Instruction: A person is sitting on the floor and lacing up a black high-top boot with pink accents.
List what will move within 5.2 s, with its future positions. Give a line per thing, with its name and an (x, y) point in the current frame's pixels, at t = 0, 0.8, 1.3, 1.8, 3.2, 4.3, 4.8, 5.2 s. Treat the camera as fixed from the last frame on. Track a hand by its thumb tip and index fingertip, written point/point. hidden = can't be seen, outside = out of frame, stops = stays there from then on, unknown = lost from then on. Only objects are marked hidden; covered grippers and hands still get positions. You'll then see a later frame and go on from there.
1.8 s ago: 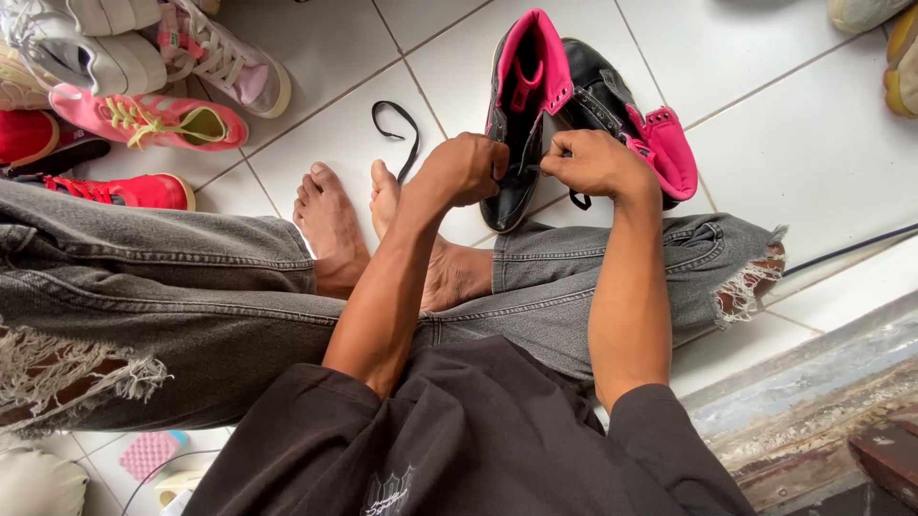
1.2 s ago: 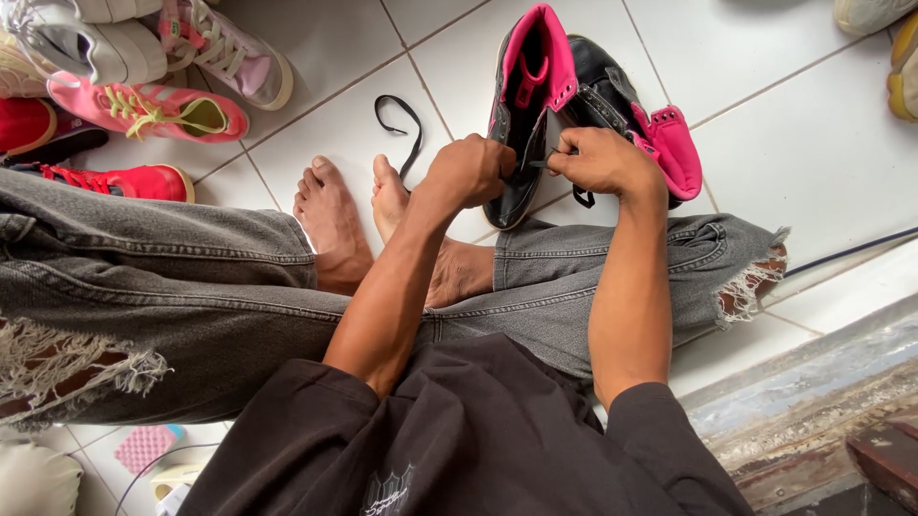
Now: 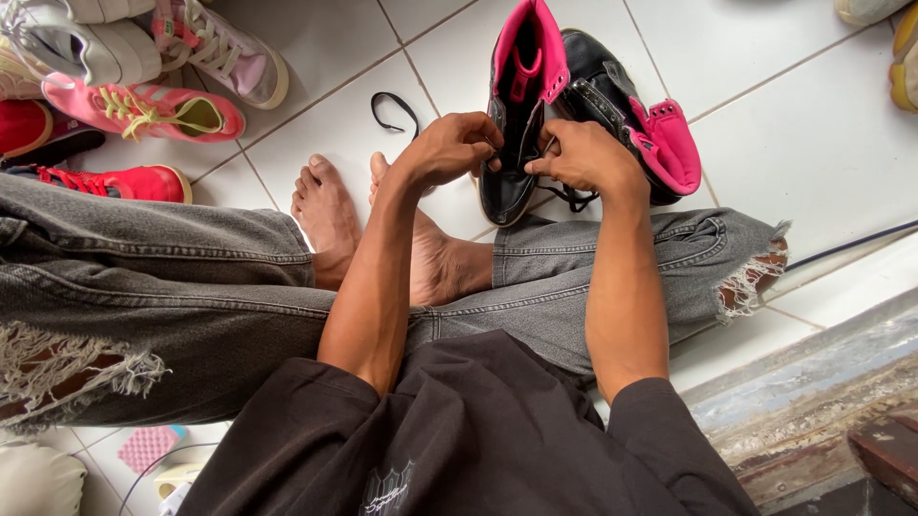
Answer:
flat black shoelace: (556, 189) (538, 176) (412, 141) (414, 139) (569, 194) (551, 161) (539, 129) (487, 118)
left hand: (484, 155)/(502, 153) (513, 162)/(525, 155) (509, 152)/(506, 160) (509, 149)/(507, 158) (495, 139)/(509, 141) (535, 168)/(542, 165) (541, 89)/(552, 96) (489, 30)/(518, 30)
right hand: (535, 173)/(544, 158) (531, 169)/(533, 163) (529, 160)/(533, 152) (535, 155)/(534, 165) (530, 168)/(549, 173) (547, 149)/(547, 161) (523, 142)/(516, 144) (564, 182)/(565, 193)

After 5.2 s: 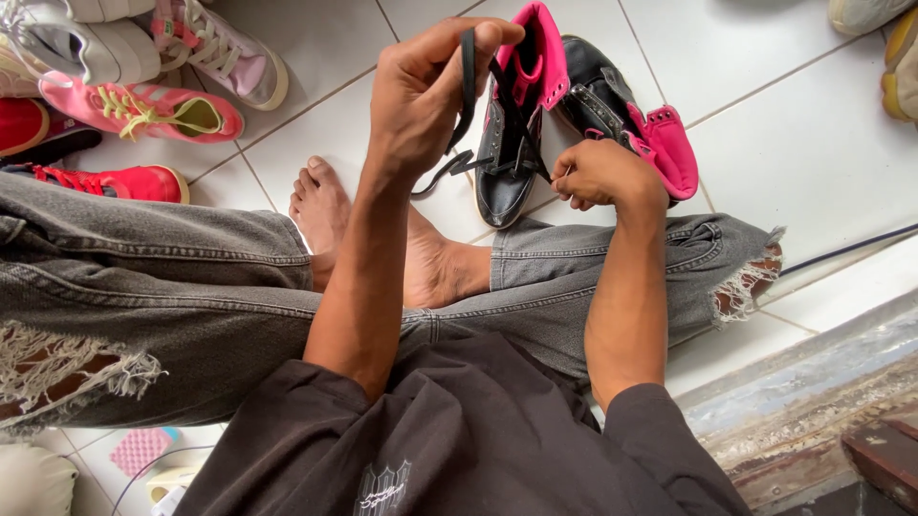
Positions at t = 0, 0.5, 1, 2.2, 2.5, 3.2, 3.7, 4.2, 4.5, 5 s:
flat black shoelace: (488, 122) (533, 128) (540, 156) (553, 134) (557, 162) (530, 155) (532, 159) (509, 138) (508, 139) (493, 158)
left hand: (493, 36)/(520, 36) (544, 87)/(560, 86) (527, 135)/(524, 163) (552, 105)/(553, 139) (569, 126)/(552, 167) (516, 127)/(519, 121) (520, 131)/(519, 127) (507, 125)/(488, 127) (508, 122)/(488, 126) (503, 130)/(495, 137)
right hand: (563, 186)/(564, 198) (536, 155)/(545, 175) (545, 158)/(543, 166) (578, 102)/(559, 76) (552, 121)/(546, 101) (534, 147)/(526, 121) (528, 140)/(519, 132) (522, 137)/(514, 136) (518, 145)/(509, 142) (513, 148)/(505, 141)

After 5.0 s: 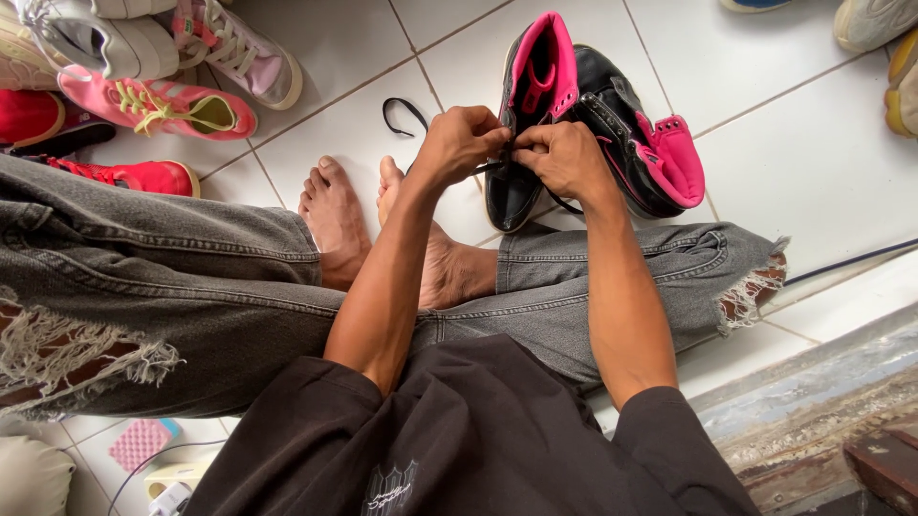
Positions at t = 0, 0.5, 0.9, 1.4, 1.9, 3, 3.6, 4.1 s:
flat black shoelace: (499, 165) (506, 149) (505, 151) (483, 165) (481, 175) (485, 156) (424, 145) (488, 174)
left hand: (510, 138)/(503, 144) (501, 157)/(498, 157) (499, 155)/(489, 153) (489, 117)/(486, 107) (503, 145)/(499, 155) (489, 93)/(471, 117) (499, 164)/(493, 171) (502, 138)/(478, 146)
right hand: (519, 156)/(512, 148) (508, 145)/(511, 156) (507, 144)/(510, 157) (509, 142)/(521, 166) (513, 147)/(518, 164) (512, 142)/(546, 159) (513, 142)/(531, 169) (512, 147)/(546, 163)

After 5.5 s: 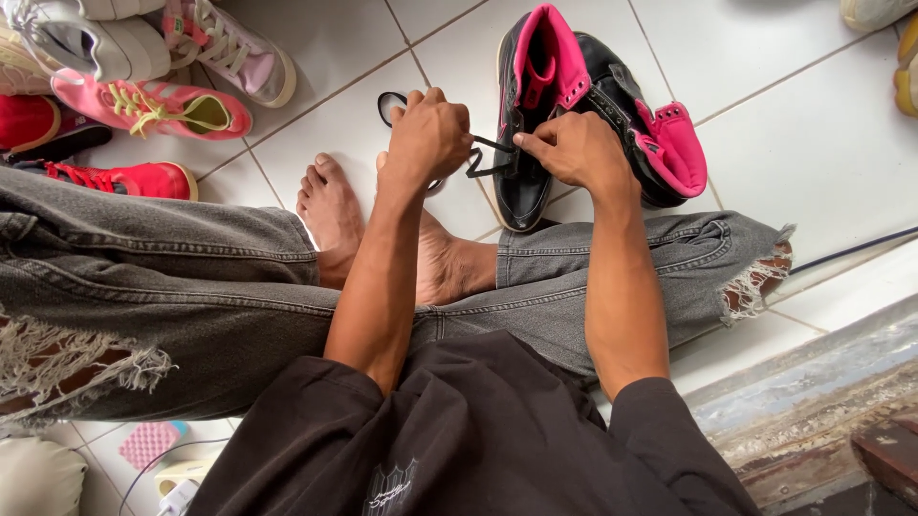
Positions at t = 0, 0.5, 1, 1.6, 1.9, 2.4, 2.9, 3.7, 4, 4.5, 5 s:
flat black shoelace: (485, 153) (426, 116) (426, 116) (413, 105) (547, 140) (584, 162) (569, 139) (554, 151) (550, 149) (493, 191) (481, 190)
left hand: (462, 126)/(460, 136) (526, 141)/(497, 131) (518, 141)/(496, 133) (534, 124)/(507, 151) (561, 113)/(567, 136) (581, 152)/(569, 162) (539, 161)/(532, 169) (517, 160)/(513, 154) (535, 162)/(529, 176) (559, 155)/(557, 145) (540, 153)/(541, 144)
right hand: (517, 134)/(529, 141) (538, 136)/(535, 128) (551, 137)/(545, 133) (517, 172)/(514, 141) (549, 132)/(552, 148) (621, 131)/(604, 154) (626, 107)/(637, 120) (583, 145)/(580, 150) (572, 148)/(569, 153) (552, 148)/(553, 154) (547, 135)/(545, 149)

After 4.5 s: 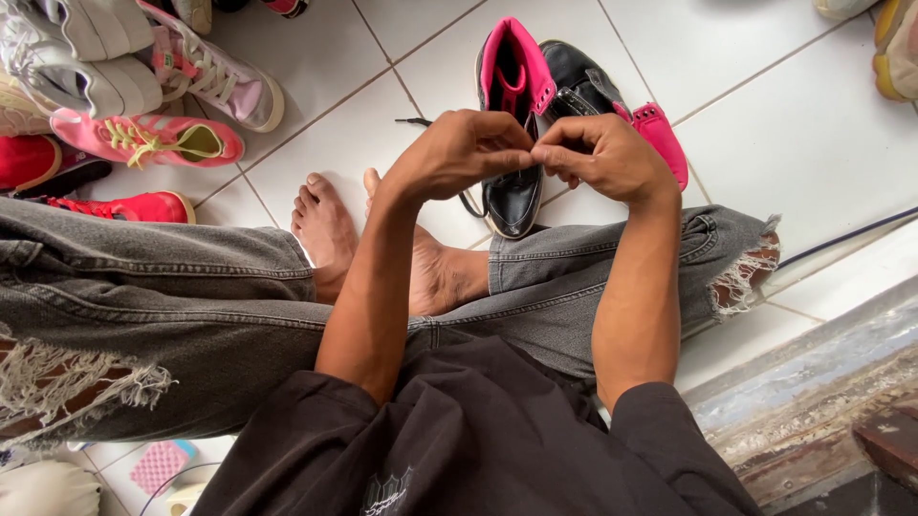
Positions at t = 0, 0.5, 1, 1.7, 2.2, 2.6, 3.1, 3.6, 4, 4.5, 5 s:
flat black shoelace: (480, 201) (469, 200) (466, 206) (465, 209) (441, 135) (443, 137) (445, 134) (445, 135) (526, 174) (443, 135) (552, 172)
left hand: (537, 163)/(536, 152) (522, 161)/(522, 153) (512, 155)/(515, 153) (508, 153)/(507, 150) (505, 156)/(505, 154) (500, 161)/(509, 161) (512, 158)/(519, 160) (521, 152)/(519, 163) (518, 152)/(515, 165) (518, 149)/(516, 167) (515, 148)/(508, 167)
right hand: (533, 155)/(535, 161) (527, 143)/(527, 156) (533, 145)/(531, 163) (537, 145)/(544, 147) (529, 133)/(545, 152) (528, 135)/(542, 156) (527, 147)/(538, 164) (535, 180)/(541, 185) (544, 186)/(547, 191) (529, 180)/(542, 193) (611, 190)/(611, 195)

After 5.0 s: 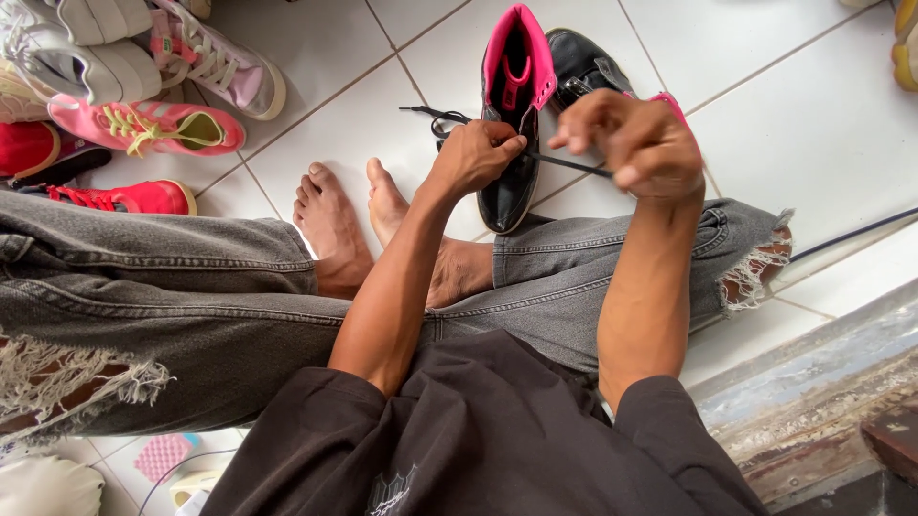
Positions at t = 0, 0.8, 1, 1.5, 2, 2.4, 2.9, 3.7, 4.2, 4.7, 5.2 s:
flat black shoelace: (559, 162) (450, 123) (449, 121) (546, 164) (551, 182) (554, 182) (561, 189) (574, 188) (573, 191) (561, 195) (561, 195)
left hand: (520, 138)/(513, 158) (524, 141)/(519, 160) (522, 141)/(520, 159) (521, 141)/(525, 159) (524, 141)/(525, 160) (524, 141)/(523, 161) (522, 144)/(523, 145) (501, 141)/(514, 137) (495, 143)/(511, 145) (503, 158)/(491, 155) (500, 162)/(490, 155)
right hand: (619, 182)/(620, 186) (526, 160)/(545, 171) (541, 163)/(557, 178) (654, 167)/(641, 174) (536, 162)/(550, 164) (533, 160)/(548, 171) (549, 154)/(562, 169) (548, 154)/(554, 168) (540, 148)/(551, 139) (532, 160)/(539, 159) (535, 161)/(550, 169)

